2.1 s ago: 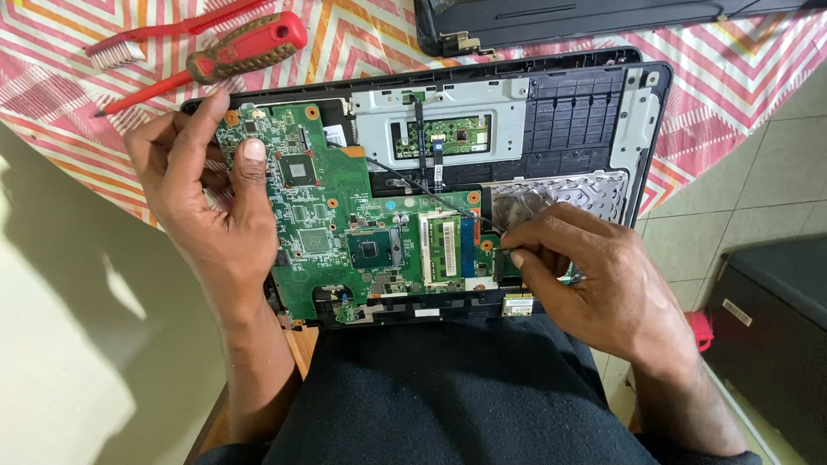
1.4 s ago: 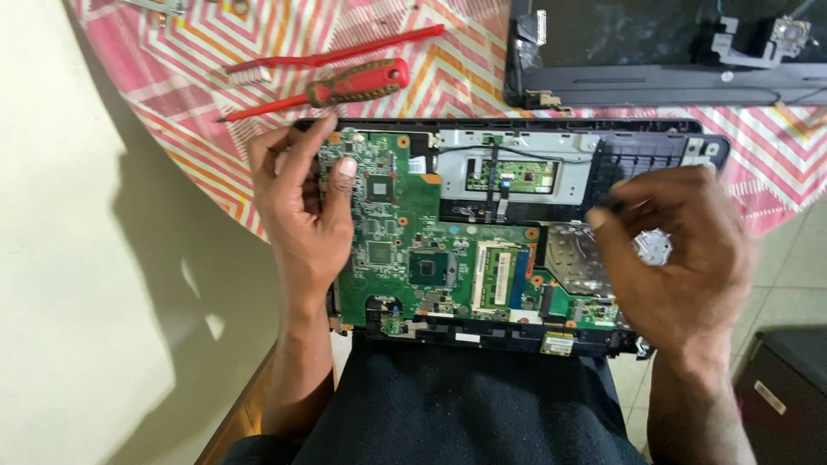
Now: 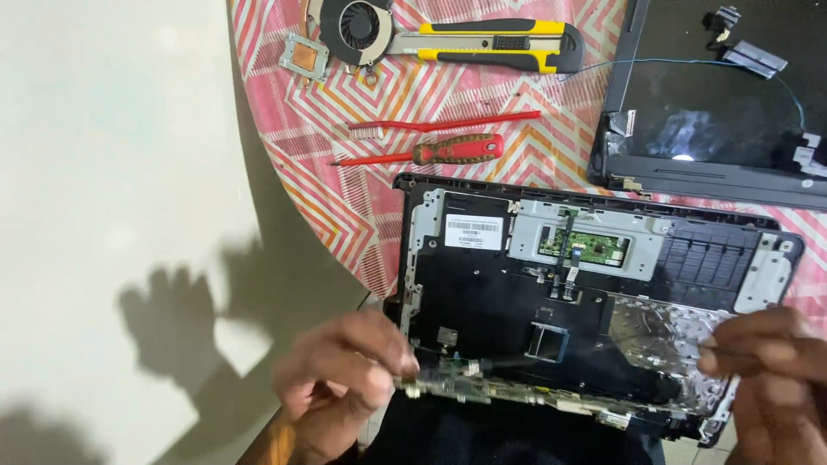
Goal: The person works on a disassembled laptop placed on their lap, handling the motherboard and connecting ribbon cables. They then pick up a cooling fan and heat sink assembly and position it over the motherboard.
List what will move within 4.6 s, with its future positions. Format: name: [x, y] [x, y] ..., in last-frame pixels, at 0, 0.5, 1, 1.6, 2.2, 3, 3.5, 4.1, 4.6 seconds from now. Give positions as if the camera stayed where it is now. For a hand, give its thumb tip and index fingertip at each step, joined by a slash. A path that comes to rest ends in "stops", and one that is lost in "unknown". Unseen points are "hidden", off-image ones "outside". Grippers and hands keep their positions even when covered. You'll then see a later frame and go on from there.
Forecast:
green laptop motherboard: [498, 385] outside [497, 452] [478, 452] [472, 454] [467, 354] [479, 312] [475, 305] [474, 305]
black cable with connector: [594, 346] [632, 407] [659, 452] [609, 429] [598, 426] [561, 303] [564, 265] [580, 255] [580, 255]
left hand: [380, 396]/[386, 389] outside outside outside outside [380, 307]/[376, 268] [422, 232]/[413, 192] [424, 275]/[405, 226] [407, 289]/[396, 242]

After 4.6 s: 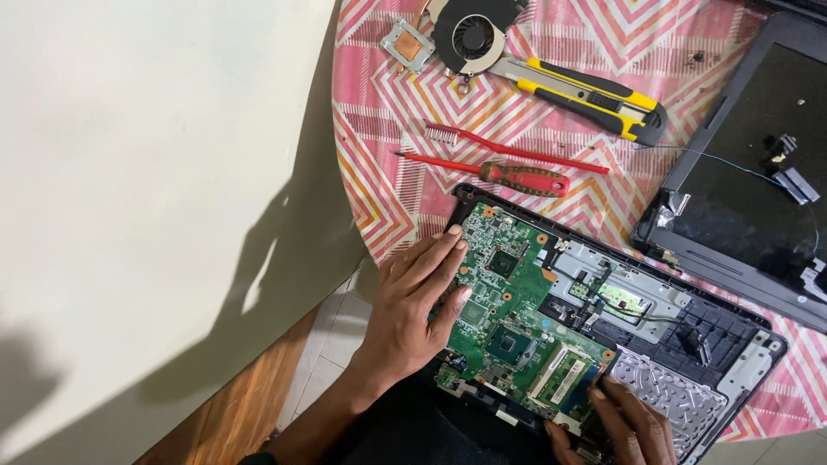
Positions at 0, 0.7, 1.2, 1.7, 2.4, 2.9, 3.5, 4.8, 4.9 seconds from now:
green laptop motherboard: [510, 323] [505, 323] [494, 325] [494, 327] [489, 337] [496, 339] [507, 338] [507, 330] [508, 329]
left hand: [467, 292]/[466, 245] [428, 290]/[432, 259] [417, 305]/[424, 270] [395, 384]/[382, 349] [395, 386]/[385, 355] [396, 387]/[394, 348] [452, 378]/[447, 374] [454, 394]/[456, 368] [455, 383]/[459, 367]
right hand: [551, 428]/[591, 383] [552, 425]/[582, 388] [543, 430]/[570, 397] [544, 417]/[576, 395] [547, 416]/[574, 399] [544, 432]/[572, 407] [557, 432]/[584, 413] [554, 427]/[585, 411] [556, 430]/[587, 407]

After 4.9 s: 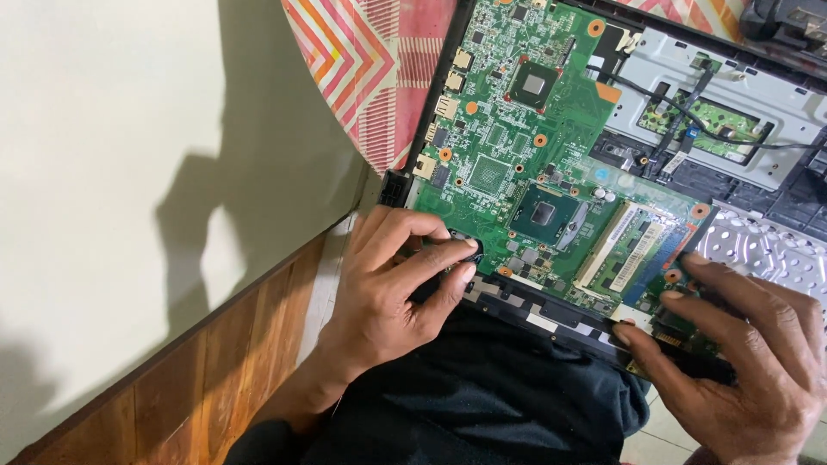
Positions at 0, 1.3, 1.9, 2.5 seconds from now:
green laptop motherboard: [545, 191] [557, 173] [558, 181] [588, 162]
left hand: [470, 268]/[474, 247] [475, 112]/[469, 60] [472, 115]/[471, 64] [474, 110]/[472, 68]
right hand: [618, 334]/[668, 295] [636, 329]/[690, 287] [637, 335]/[702, 278] [684, 331]/[744, 273]

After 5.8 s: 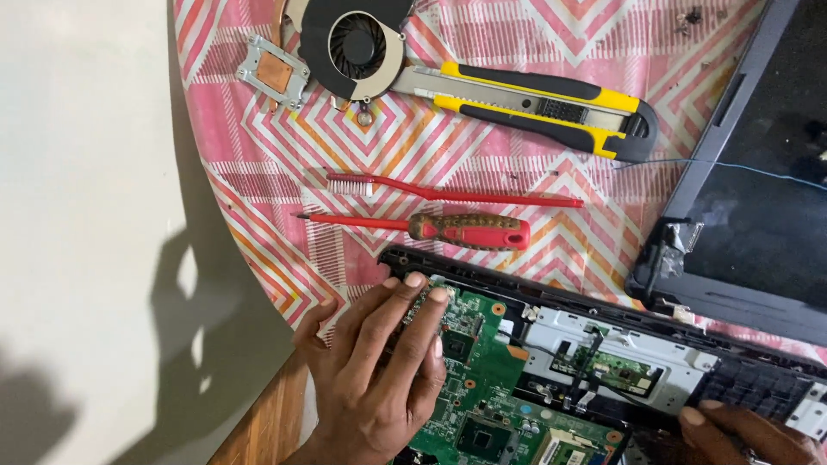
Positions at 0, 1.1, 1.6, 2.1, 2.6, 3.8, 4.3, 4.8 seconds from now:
black cable with connector: [614, 381] [625, 236] [606, 384] [576, 403] [581, 397] [634, 448] [624, 435] [604, 446]
left hand: [436, 338]/[449, 301] [437, 348]/[466, 316] [436, 351]/[463, 309] [440, 345]/[513, 340] [443, 350]/[529, 350] [434, 356]/[529, 352] [453, 355]/[530, 360] [432, 363]/[518, 355]
right hand: outside/[678, 408] outside/[820, 203] [697, 461]/[710, 433] outside/[656, 440] outside/[637, 446] outside outside [694, 457]/[705, 441]

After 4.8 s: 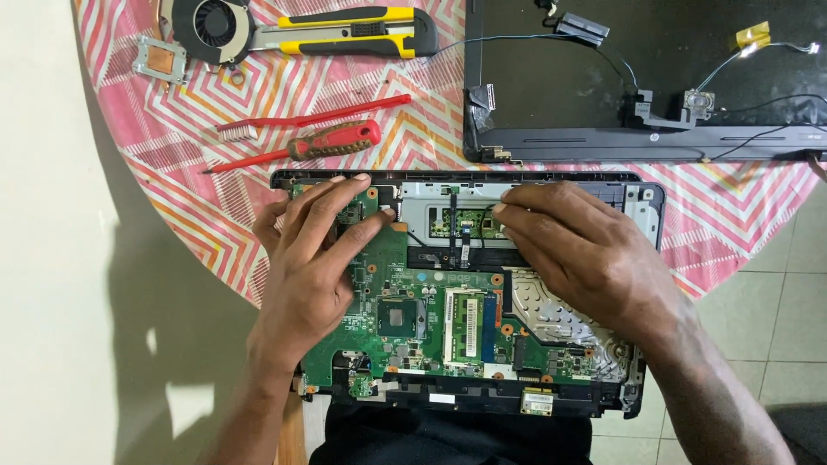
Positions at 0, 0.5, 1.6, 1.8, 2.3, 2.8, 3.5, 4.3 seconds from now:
black cable with connector: [446, 251] [451, 259] [434, 295] [440, 303] stops
left hand: [326, 254]/[381, 217] [330, 250]/[379, 215] [329, 230]/[380, 218] [331, 228]/[381, 217] [425, 307]/[439, 288] [454, 332]/[454, 305] [464, 358]/[463, 345] [454, 350]/[455, 343]
right hand: [508, 235]/[500, 211] [513, 288]/[505, 259] [434, 418]/[436, 400] [438, 425]/[446, 410] [520, 400]/[529, 404] [577, 360]/[586, 356] [592, 391]/[596, 388] [530, 408]/[550, 391]

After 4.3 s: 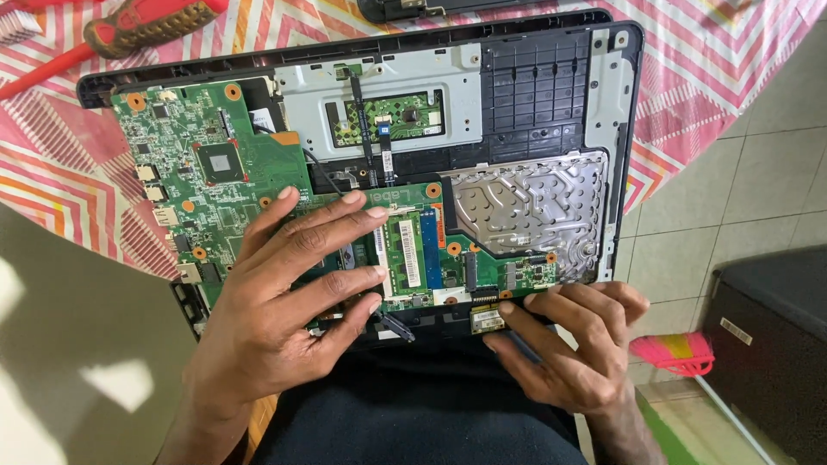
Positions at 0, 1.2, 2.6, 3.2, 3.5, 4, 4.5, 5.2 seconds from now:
small wireless card with white label: [487, 319] outside outside stops
left hand: [381, 293]/[379, 284] [160, 275]/[101, 231] [264, 66]/outside outside outside outside outside outside
right hand: [486, 334]/[506, 314] outside outside outside outside outside [406, 0]/outside outside

